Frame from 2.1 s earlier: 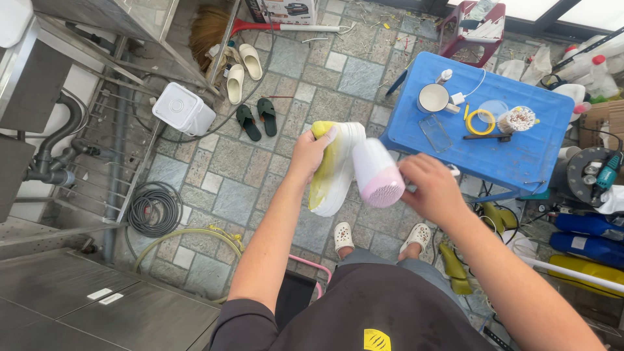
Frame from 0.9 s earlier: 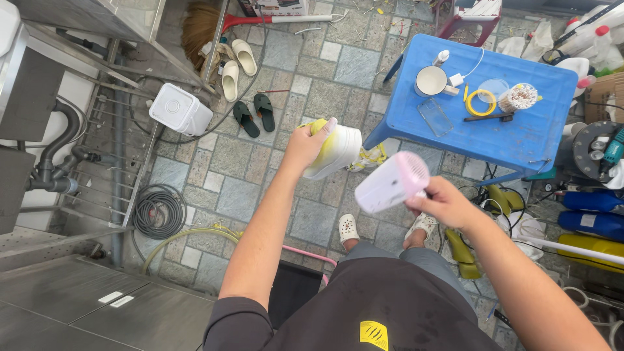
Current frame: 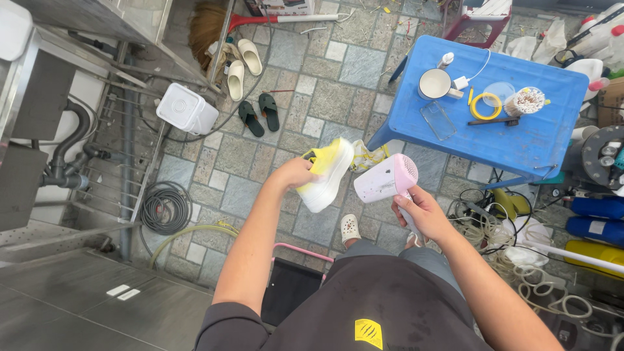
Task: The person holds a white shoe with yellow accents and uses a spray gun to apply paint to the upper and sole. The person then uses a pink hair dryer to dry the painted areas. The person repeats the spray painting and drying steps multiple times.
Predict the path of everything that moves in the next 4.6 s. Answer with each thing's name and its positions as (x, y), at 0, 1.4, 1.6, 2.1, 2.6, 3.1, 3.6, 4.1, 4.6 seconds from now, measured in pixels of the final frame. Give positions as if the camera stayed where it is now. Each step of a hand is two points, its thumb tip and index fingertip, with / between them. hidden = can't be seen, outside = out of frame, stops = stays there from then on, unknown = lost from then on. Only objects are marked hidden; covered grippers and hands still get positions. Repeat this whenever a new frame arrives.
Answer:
white shoe with yellow masking tape: (327, 174) (360, 181) (365, 185) (371, 186) (390, 210) (397, 208) (391, 193) (394, 183) (393, 182)
pink hair dryer: (388, 180) (489, 205) (507, 168) (508, 137) (497, 159) (497, 152) (578, 152) (557, 204) (573, 212)
left hand: (322, 181)/(316, 177) (342, 229)/(342, 221) (343, 235)/(343, 224) (340, 232)/(343, 229) (343, 239)/(353, 228) (349, 239)/(359, 230) (375, 241)/(376, 231) (386, 214)/(384, 204) (399, 212)/(390, 183)
right hand: (399, 200)/(392, 196) (457, 204)/(446, 188) (475, 169)/(463, 153) (488, 143)/(477, 124) (488, 145)/(466, 133) (481, 139)/(472, 143) (518, 160)/(517, 142) (483, 203)/(483, 182) (488, 212)/(490, 189)

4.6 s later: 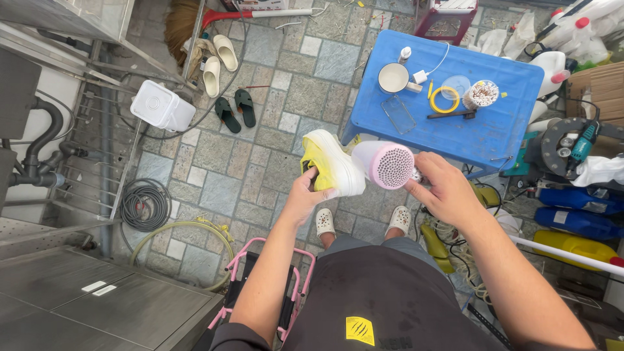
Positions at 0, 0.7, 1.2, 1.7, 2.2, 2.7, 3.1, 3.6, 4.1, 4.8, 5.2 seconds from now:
white shoe with yellow masking tape: (331, 164) (322, 157) (311, 147) (321, 143) (343, 181) (330, 210) (346, 186) (394, 171) (410, 199) (433, 212) (389, 201)
pink hair dryer: (384, 164) (390, 193) (377, 220) (440, 179) (516, 152) (534, 111) (532, 119) stops
left hand: (335, 192)/(331, 165) (307, 147)/(306, 151) (264, 121)/(281, 124) (282, 117)/(298, 122) (337, 157)/(339, 174) (326, 226)/(327, 224) (338, 214)/(340, 206) (372, 195)/(373, 184) (388, 210)/(391, 205) (414, 228)/(415, 219) (373, 204)/(369, 204)
right hand: (405, 185)/(408, 164) (404, 207)/(405, 183) (401, 227)/(392, 207) (441, 205)/(452, 192) (495, 180)/(495, 182) (502, 135)/(514, 135) (488, 145)/(499, 136) (526, 263)/(532, 264) outside outside outside

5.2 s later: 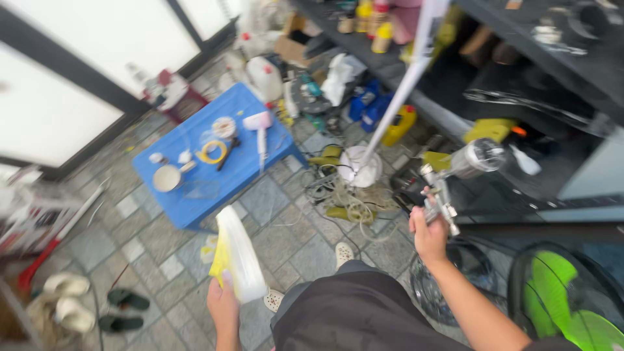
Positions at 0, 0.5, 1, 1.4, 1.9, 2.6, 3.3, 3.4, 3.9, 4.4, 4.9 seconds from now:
white shoe with yellow masking tape: (236, 257) (171, 299) outside outside outside outside (107, 349) (108, 346) (114, 348) (111, 349) outside
metal spray gun: (447, 180) (264, 190) (171, 280) (120, 280) (112, 294) (138, 336) (118, 325) (123, 329) outside (122, 348) outside
left hand: (225, 274)/(229, 274) (164, 334)/(160, 328) outside outside outside outside outside outside outside outside outside
right hand: (417, 210)/(424, 193) (299, 231)/(274, 211) (212, 292)/(202, 293) (160, 286)/(165, 276) (148, 295)/(168, 286) (174, 336)/(193, 332) (157, 326)/(180, 314) (163, 331)/(185, 320) outside/(192, 347) (162, 346)/(172, 331) outside/(188, 345)

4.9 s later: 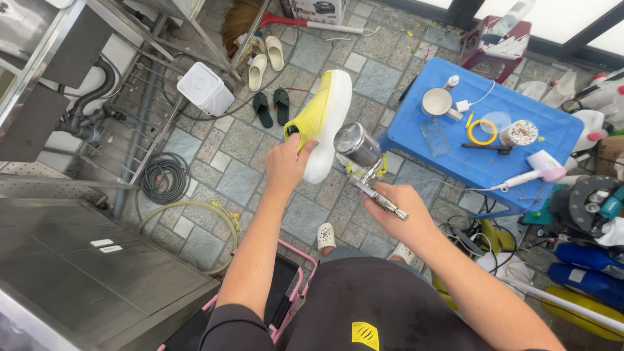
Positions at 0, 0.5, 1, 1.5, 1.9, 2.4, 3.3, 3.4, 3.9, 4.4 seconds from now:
white shoe with yellow masking tape: (323, 124) (323, 128) (321, 130) (319, 140) (319, 161) (312, 145) (312, 148) stops
metal spray gun: (367, 174) (368, 172) (372, 163) (371, 184) (379, 177) (371, 169) (374, 161) (376, 159) (370, 170) (368, 188)
left hand: (316, 142)/(301, 147) (319, 145)/(302, 151) (318, 145)/(303, 152) (309, 141)/(301, 149) (314, 169)/(314, 153) (321, 158)/(315, 136) (321, 160)/(314, 140) (321, 160)/(313, 141) (319, 154)/(314, 140) (317, 152)/(313, 141)
right hand: (365, 200)/(373, 204) (365, 198)/(371, 201) (367, 185)/(374, 186) (369, 209)/(377, 216) (377, 202)/(387, 206) (370, 195)/(380, 187) (375, 186)/(382, 185) (377, 181)/(384, 180) (372, 193)/(383, 190) (369, 214)/(380, 212)

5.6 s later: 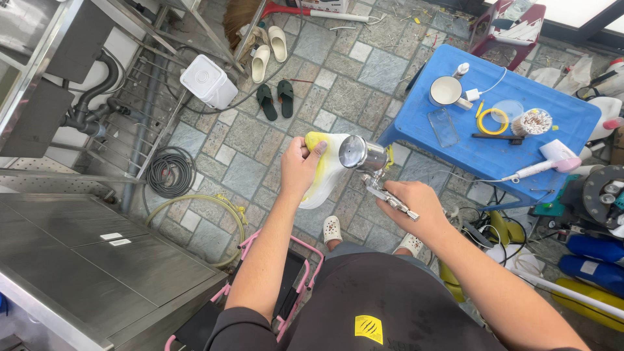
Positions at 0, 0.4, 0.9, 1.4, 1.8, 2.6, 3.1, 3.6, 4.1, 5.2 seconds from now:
white shoe with yellow masking tape: (326, 168) (323, 168) (324, 171) (320, 168) (321, 161) (321, 157) (325, 162) (326, 158) (329, 162) (341, 149)
metal spray gun: (374, 177) (376, 178) (391, 153) (371, 172) (378, 173) (371, 189) (397, 148) (377, 179) (391, 166) (415, 149)
left hand: (324, 143)/(315, 146) (321, 137)/(311, 145) (321, 137)/(312, 143) (322, 134)/(311, 142) (319, 121)/(307, 131) (314, 108)/(308, 122) (320, 115)/(315, 128) (322, 111)/(315, 124) (327, 117)/(322, 127) (337, 151)/(334, 141)
right hand: (378, 201)/(387, 197) (374, 203)/(386, 207) (386, 174)/(396, 177) (374, 199)/(382, 197) (373, 195)/(386, 193) (374, 211)/(383, 211) (387, 168)/(396, 169) (379, 204)/(385, 205) (387, 188)/(394, 197) (407, 171)/(414, 173)

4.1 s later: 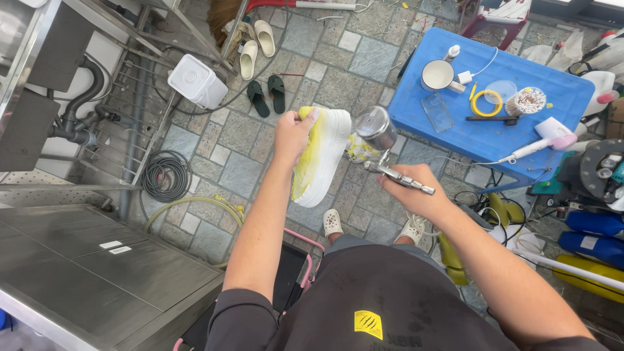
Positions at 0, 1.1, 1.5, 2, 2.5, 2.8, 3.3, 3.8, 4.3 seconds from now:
white shoe with yellow masking tape: (321, 155) (332, 141) (329, 138) (336, 144) (316, 143) (311, 142) (313, 144) (311, 142) (313, 130)
metal spray gun: (382, 156) (405, 137) (390, 168) (416, 139) (426, 150) (414, 155) (380, 176) (385, 181) (439, 134)
left hand: (316, 109)/(312, 120) (328, 144)/(324, 134) (323, 153)/(320, 137) (326, 158)/(325, 139) (310, 139)/(306, 121) (305, 131)/(298, 121) (301, 112)/(301, 110) (291, 108)/(294, 108) (314, 138)/(301, 129)
right hand: (379, 179)/(387, 187) (398, 160)/(406, 162) (396, 194)/(397, 199) (407, 164)/(414, 165) (413, 170)/(421, 168) (402, 178)/(414, 176) (397, 197)/(400, 187) (403, 202)/(404, 192) (414, 150)/(413, 148)

